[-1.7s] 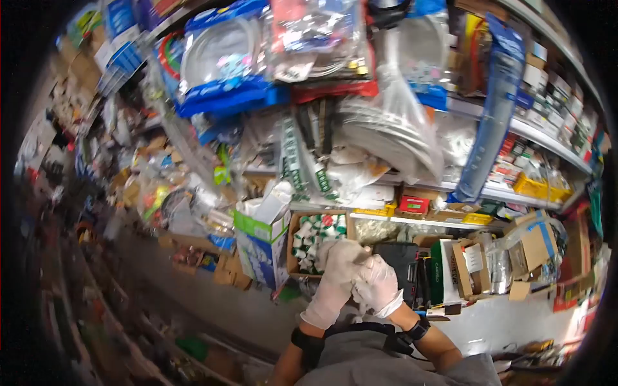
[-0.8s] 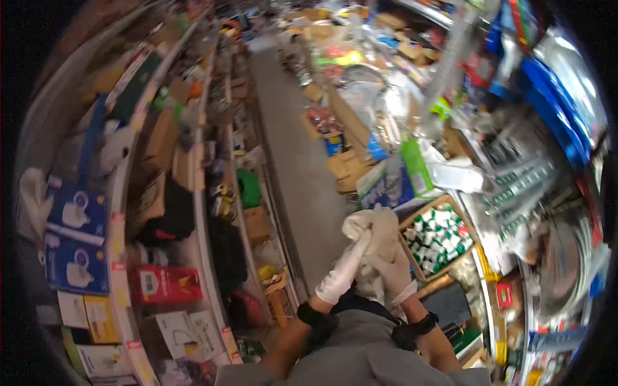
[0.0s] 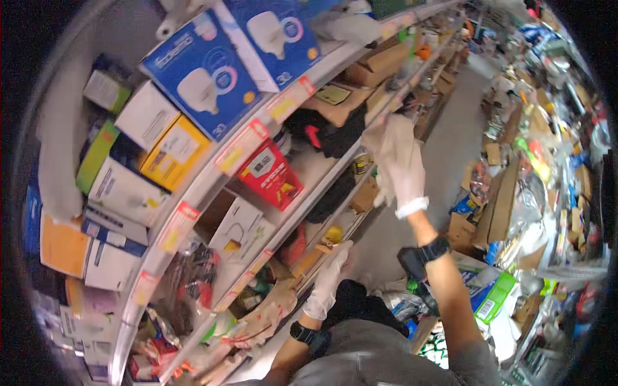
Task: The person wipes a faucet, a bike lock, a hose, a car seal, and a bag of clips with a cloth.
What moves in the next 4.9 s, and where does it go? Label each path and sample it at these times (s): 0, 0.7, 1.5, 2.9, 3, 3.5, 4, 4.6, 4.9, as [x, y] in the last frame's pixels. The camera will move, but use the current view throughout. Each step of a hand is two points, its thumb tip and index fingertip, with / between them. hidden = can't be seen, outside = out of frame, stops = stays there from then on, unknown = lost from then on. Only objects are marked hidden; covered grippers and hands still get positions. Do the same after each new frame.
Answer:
beige cloth: [386, 150] [315, 187] [314, 196] [337, 208] [329, 221] [317, 247] [432, 315] [491, 357] [513, 331]
left hand: [345, 252]/[350, 243] [317, 270]/[322, 264] [296, 254]/[301, 250] [346, 216]/[345, 195] [329, 215]/[335, 189] [321, 237]/[325, 218] [435, 314]/[451, 308] [484, 356]/[484, 363] [498, 329]/[509, 339]
right hand: [388, 155]/[405, 138] [323, 202]/[310, 180] [322, 214]/[312, 199] [402, 273]/[409, 263] [404, 290]/[409, 282] [410, 352]/[411, 345] [402, 372]/[405, 366] outside/[363, 383] [369, 385]/[367, 380]

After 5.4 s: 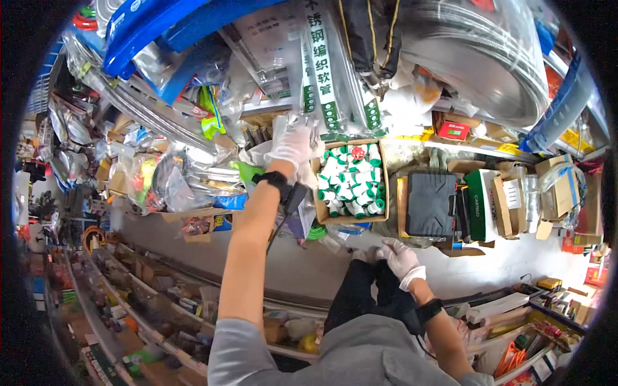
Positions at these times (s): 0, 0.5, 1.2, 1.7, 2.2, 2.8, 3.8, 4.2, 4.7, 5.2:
beige cloth: [295, 140] [276, 151] [245, 144] [261, 126] [262, 136] [310, 271] [197, 299] [173, 302] [159, 259] [144, 224]
left hand: [313, 145]/[308, 133] [281, 156]/[297, 139] [245, 140]/[259, 130] [273, 127]/[274, 118] [261, 140]/[269, 120] [294, 276]/[288, 265] [196, 303]/[196, 294] [173, 304]/[170, 295] [159, 265]/[158, 258] [142, 225]/[146, 218]
right hand: [385, 248]/[385, 244] [395, 260]/[397, 256] [397, 263]/[397, 260] [392, 259]/[396, 255] [394, 264]/[394, 258] [352, 278]/[348, 260] [191, 301]/[194, 290] [174, 302]/[171, 285] [154, 256]/[156, 239] [138, 233]/[140, 213]

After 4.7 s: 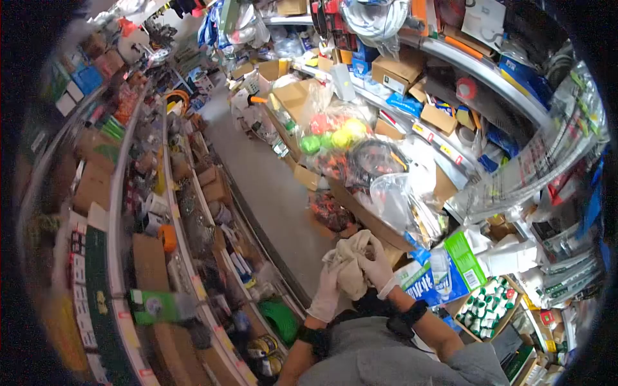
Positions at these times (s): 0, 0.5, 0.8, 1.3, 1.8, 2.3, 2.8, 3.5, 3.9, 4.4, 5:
beige cloth: [350, 261] [373, 211] [369, 179] [317, 139] [318, 140] [327, 144] [326, 154] [334, 161] [336, 161] [334, 159] [323, 132]
coiled hose in clear bag with blue trim: [372, 10] [372, 10] [372, 10] [372, 10] [372, 10] [372, 10] outside outside outside outside [362, 17]
left hand: [341, 266]/[340, 253] [361, 204]/[367, 200] [367, 195]/[374, 193] [307, 140]/[311, 128] [316, 146]/[315, 128] [320, 131]/[335, 128] [311, 151]/[324, 147] [320, 159]/[332, 156] [321, 158]/[334, 155] [320, 159]/[335, 153] [319, 120]/[334, 124]
right hand: [354, 256]/[364, 236] [366, 218]/[380, 194] [366, 174]/[374, 155] [357, 1]/[363, 4] outside outside/[362, 8] outside outside outside outside [388, 34]/[394, 28]

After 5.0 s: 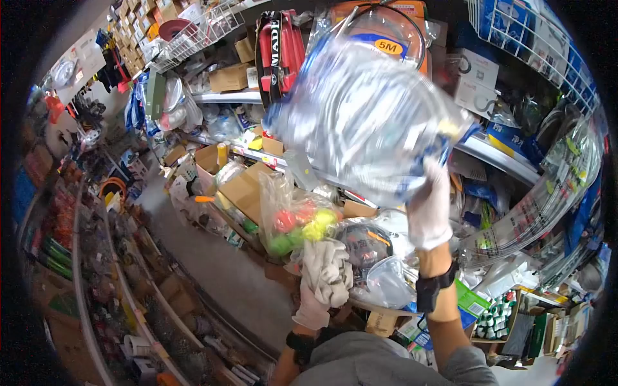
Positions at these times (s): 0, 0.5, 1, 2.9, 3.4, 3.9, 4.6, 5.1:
beige cloth: [328, 270] [344, 271] [346, 260] [432, 273] [407, 249] [374, 289] [373, 246] [385, 256]
coiled hose in clear bag with blue trim: [372, 121] [386, 214] [407, 237] [436, 232] [443, 234] [447, 231] [408, 235] [423, 249]
left hand: [320, 258]/[335, 254] [354, 273]/[360, 283] [354, 271]/[336, 240] [430, 297]/[430, 274] [404, 274]/[404, 257] [376, 280]/[380, 268] [393, 273]/[383, 248] [384, 262]/[377, 246]
right hand: [425, 160]/[422, 142] [411, 248]/[419, 228] [482, 259]/[453, 235] [452, 244]/[441, 234] [463, 241]/[456, 228] [470, 236]/[457, 224] [409, 270]/[422, 237] [440, 255]/[428, 246]

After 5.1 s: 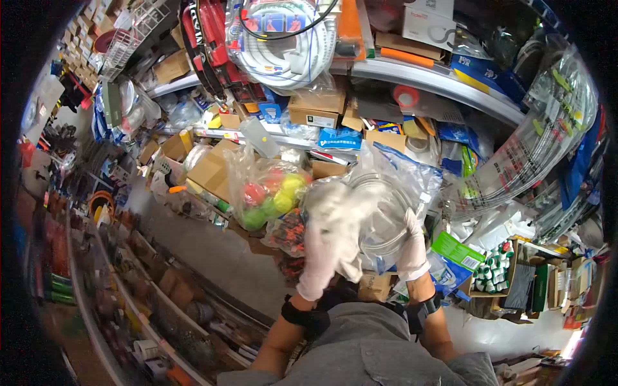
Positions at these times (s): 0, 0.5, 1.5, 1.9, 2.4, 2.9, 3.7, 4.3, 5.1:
beige cloth: [343, 220] [395, 219] [386, 215] [323, 216] [409, 228] [409, 255] [437, 197] [394, 268] [404, 253]
coiled hose in clear bag with blue trim: [384, 207] [379, 203] [365, 205] [409, 207] [433, 217] [452, 232] [459, 243] [464, 235] [452, 211]
left hand: [343, 227]/[333, 209] [394, 252]/[397, 234] [368, 234]/[378, 216] [331, 222]/[322, 202] [387, 243]/[399, 225] [420, 252]/[411, 216] [434, 225]/[437, 198] [406, 250]/[409, 232] [418, 210]/[421, 204]
right hand: [408, 213]/[395, 202] [406, 211]/[394, 199] [396, 223]/[391, 208] [431, 219]/[421, 208] [449, 233]/[437, 222] [453, 248]/[451, 235] [445, 271]/[453, 243] [446, 267]/[461, 236] [432, 270]/[457, 266]

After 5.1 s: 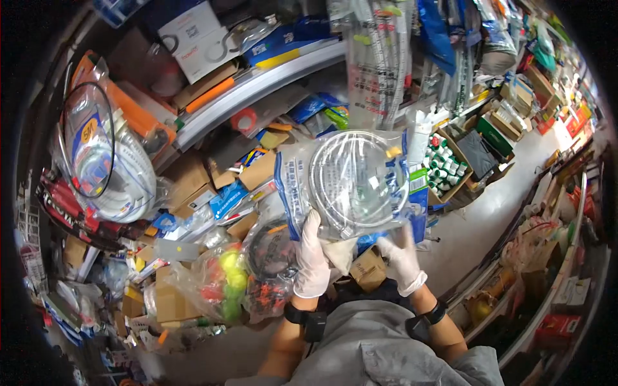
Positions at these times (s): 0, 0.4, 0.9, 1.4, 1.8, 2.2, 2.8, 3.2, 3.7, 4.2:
beige cloth: [338, 253] [413, 252] [476, 246] [429, 246] [472, 252] [479, 279] [467, 253] [458, 236] [445, 215] [358, 228]
coiled hose in clear bag with blue trim: [346, 183] [434, 216] [425, 201] [427, 197] [429, 247] [427, 253] [427, 243] [433, 233] [431, 220] [447, 224]
left hand: [315, 214]/[317, 202] [387, 226]/[389, 219] [406, 204]/[409, 200] [398, 197]/[403, 192] [402, 202]/[415, 207] [402, 205]/[410, 207] [365, 237]/[376, 228] [358, 209]/[379, 201] [435, 251]/[446, 219] [373, 221]/[366, 192]
right hand: [377, 241]/[398, 214] [401, 255]/[403, 236] [467, 261]/[482, 247] [438, 265]/[449, 247] [472, 246]/[468, 224] [470, 267]/[451, 234] [457, 254]/[448, 227] [463, 246]/[465, 220] [452, 237]/[453, 211] [487, 238]/[475, 207]

